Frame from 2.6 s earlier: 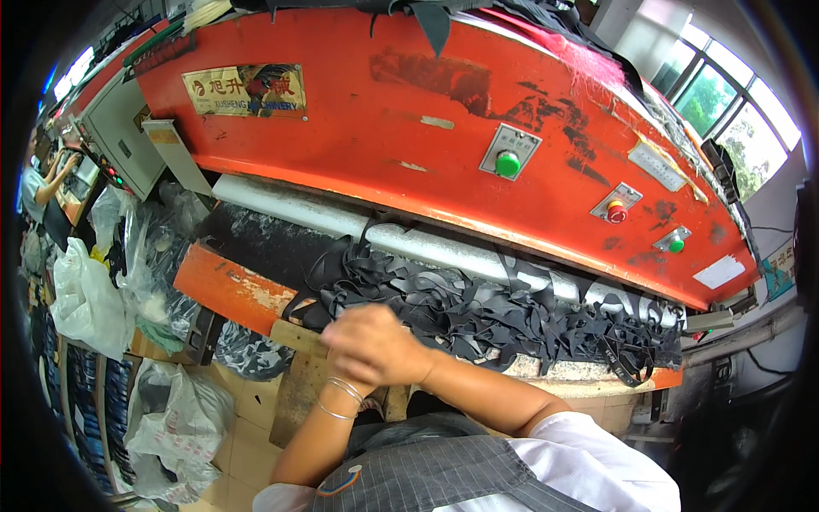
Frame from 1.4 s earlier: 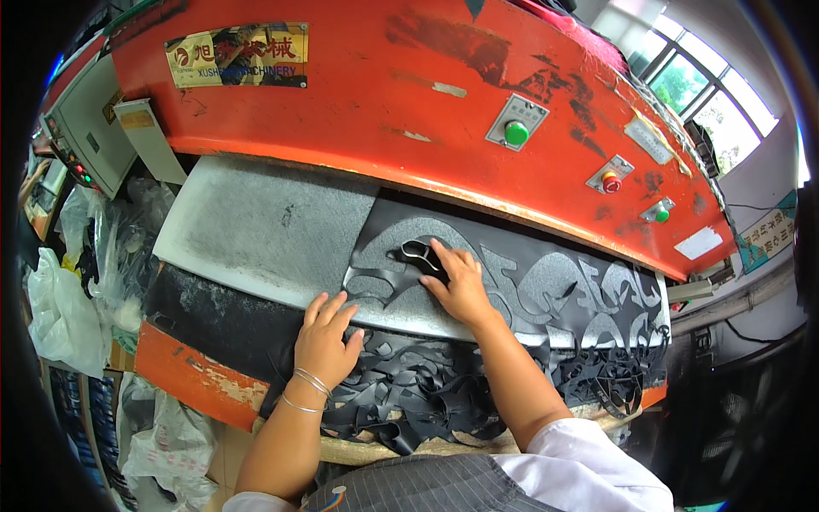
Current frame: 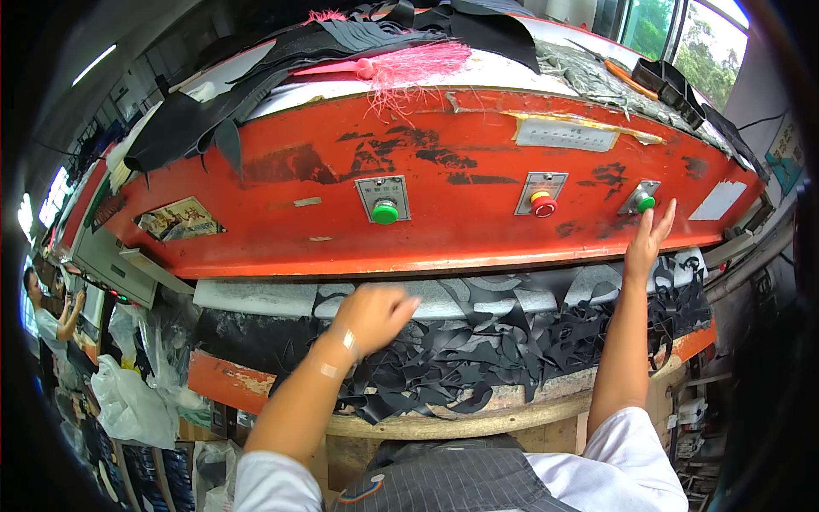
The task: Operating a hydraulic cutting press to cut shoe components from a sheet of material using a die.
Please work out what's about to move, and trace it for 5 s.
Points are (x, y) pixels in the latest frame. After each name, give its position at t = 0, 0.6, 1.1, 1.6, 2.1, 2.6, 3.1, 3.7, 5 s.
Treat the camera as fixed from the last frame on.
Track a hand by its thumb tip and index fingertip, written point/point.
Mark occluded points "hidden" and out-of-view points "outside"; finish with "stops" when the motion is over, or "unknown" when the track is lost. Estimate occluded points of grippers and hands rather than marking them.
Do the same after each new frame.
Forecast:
small curved metal cutting die: hidden hidden (400, 254) (390, 268) (381, 267) hidden hidden (381, 254) (551, 294)
left hand: (416, 306)/(393, 313) (377, 412)/(368, 418) (381, 342)/(370, 314) (374, 297)/(369, 281) (365, 286)/(358, 266) (416, 224)/(404, 241) (386, 425)/(379, 426) (386, 423)/(377, 425) (511, 308)/(519, 288)
right hand: (652, 210)/(674, 200) (382, 351)/(377, 326) (402, 267)/(414, 246) (397, 281)/(403, 254) (421, 269)/(447, 231) (651, 179)/(669, 179) (448, 306)/(454, 285) (385, 262)/(397, 249) (547, 313)/(546, 280)

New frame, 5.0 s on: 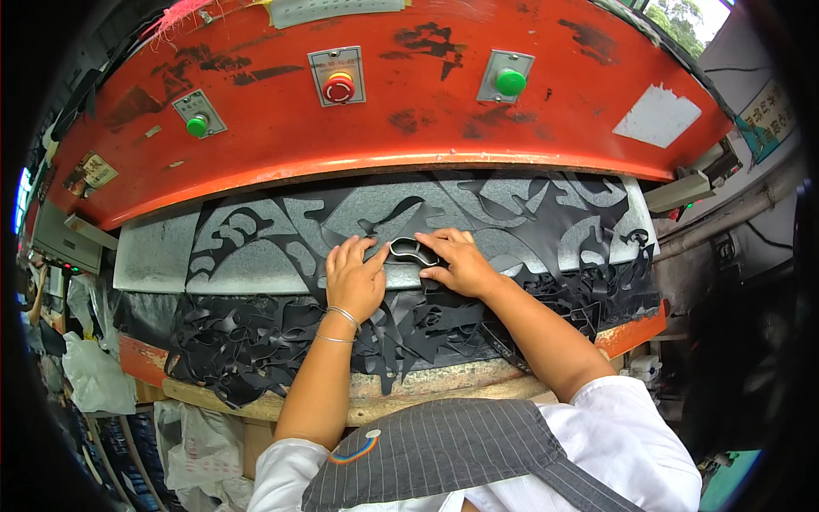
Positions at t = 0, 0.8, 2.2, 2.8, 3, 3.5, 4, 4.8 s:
small curved metal cutting die: (413, 251) hidden (420, 241) (418, 239) (418, 239) (418, 239) (418, 239) (426, 351)
left hand: (377, 271)/(386, 247) (233, 183)/(226, 206) (385, 300)/(386, 267) (211, 204)/(214, 202) (195, 170)/(191, 189) (412, 401)/(405, 395) (399, 341)/(390, 342) (415, 361)/(409, 335)
right hand: (424, 277)/(418, 236) (499, 133)/(533, 97) (423, 257)/(432, 230) (480, 169)/(498, 153) (503, 160)/(510, 160) (429, 423)/(427, 391) (429, 362)/(429, 339) (421, 366)/(425, 343)

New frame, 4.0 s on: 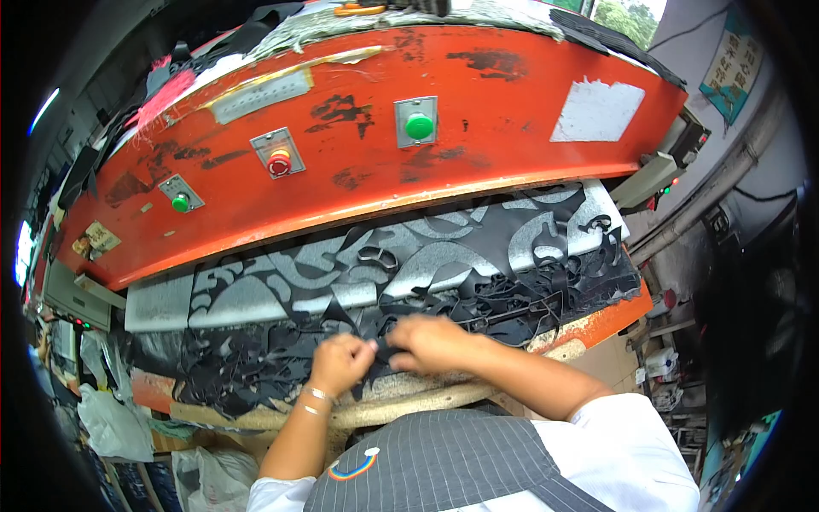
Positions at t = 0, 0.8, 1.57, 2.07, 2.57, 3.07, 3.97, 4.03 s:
small curved metal cutting die: (377, 257) (393, 353) (327, 413) (343, 353) (339, 349) (346, 370) (476, 227) (476, 231)
left hand: (374, 348)/(367, 349) (389, 365)/(382, 341) (327, 421)/(319, 411) outside (418, 504)/(415, 501) (294, 471)/(300, 474) (371, 366)/(367, 367) (363, 364)/(360, 366)
right hand: (401, 365)/(401, 344) (395, 369)/(397, 348) (338, 421)/(328, 416) (354, 348)/(338, 348) (348, 353)/(330, 350) (358, 375)/(338, 360) (479, 241)/(490, 220) (478, 245)/(486, 219)

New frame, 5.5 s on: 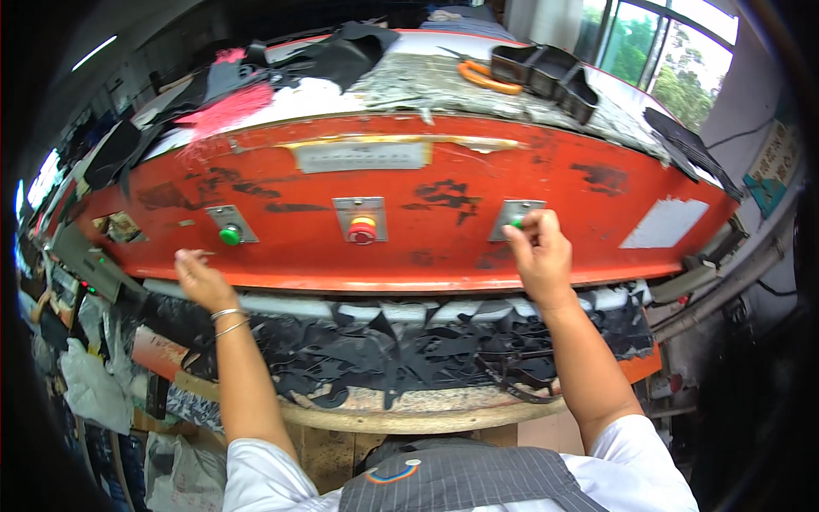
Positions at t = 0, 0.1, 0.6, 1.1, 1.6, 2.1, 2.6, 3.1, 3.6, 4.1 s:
small curved metal cutting die: hidden hidden hidden (522, 289) (547, 297) (541, 301) (547, 298) stops
left hand: (190, 246)/(206, 246) (217, 235)/(224, 245) (428, 418)/(422, 415) (442, 394)/(433, 388) (488, 320)/(494, 297) (518, 337)/(520, 321) (517, 335)/(514, 310) (240, 248)/(209, 244) (439, 392)/(437, 387) (459, 399)/(448, 401)
right hand: (506, 228)/(524, 224) (507, 229)/(522, 227) (460, 432)/(466, 407) (479, 406)/(482, 387) (542, 306)/(546, 287) (544, 302)/(543, 281) (553, 303)/(559, 273) (489, 242)/(509, 225) (470, 409)/(471, 391) (490, 406)/(482, 392)

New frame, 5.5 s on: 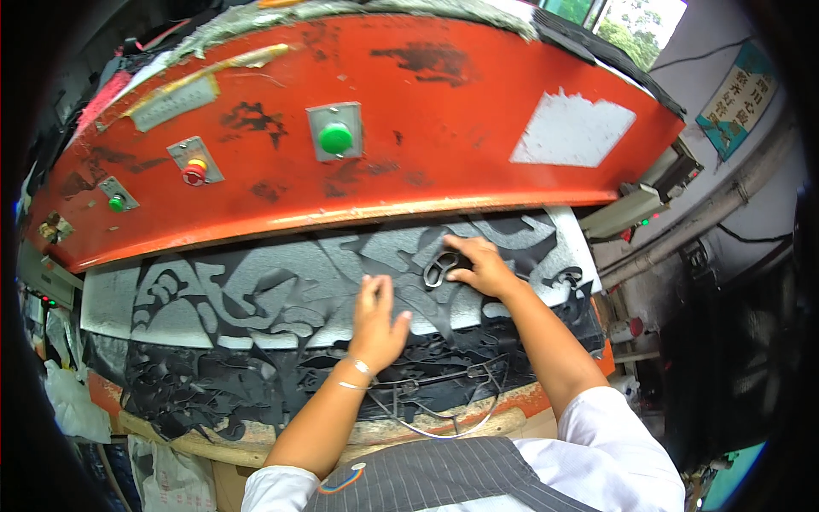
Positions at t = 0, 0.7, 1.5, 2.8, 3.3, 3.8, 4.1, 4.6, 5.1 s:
small curved metal cutting die: (442, 268) (440, 258) (439, 248) (534, 286) (551, 261) hidden hidden hidden hidden
left hand: (399, 314)/(383, 278) (139, 266)/(128, 248) (352, 435)/(346, 427) (523, 340)/(522, 310) (268, 314)/(239, 289) (139, 256)/(112, 238) (178, 305)/(154, 282) (214, 336)/(210, 321) (346, 417)/(341, 420)
right hand: (454, 275)/(452, 239) (322, 241)/(342, 226) (405, 428)/(400, 420) (539, 296)/(536, 268) (534, 287)/(545, 244) (339, 197)/(363, 182) (342, 347)/(356, 318) (359, 391)/(356, 361) (386, 426)/(382, 418)

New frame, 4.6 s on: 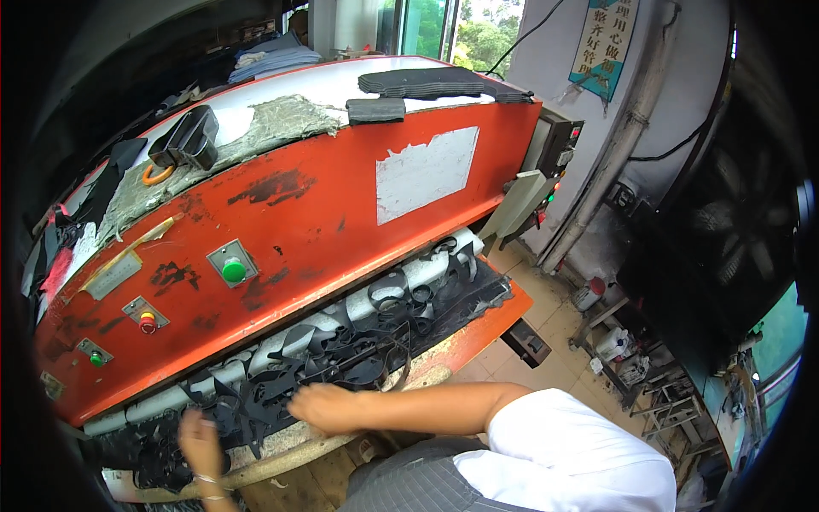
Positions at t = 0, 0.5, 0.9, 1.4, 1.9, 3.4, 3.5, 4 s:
small curved metal cutting die: hidden hidden hidden (453, 307) (354, 509) (143, 106) (142, 108) (151, 102)
black material sheet with cut-outs: (320, 339) (320, 339) (320, 339) (320, 339) (320, 339) (320, 339) (320, 339) (214, 293)
left hand: (203, 422)/(196, 413) (313, 449)/(312, 453) (291, 405)/(283, 399) (340, 484)/(313, 466) outside outside outside (118, 336)/(114, 337)
right hand: (309, 427)/(297, 407) (343, 447)/(338, 442) (424, 307)/(398, 299) (465, 315)/(451, 304) outside (127, 119)/(128, 101) (127, 123)/(129, 105) (233, 260)/(244, 242)

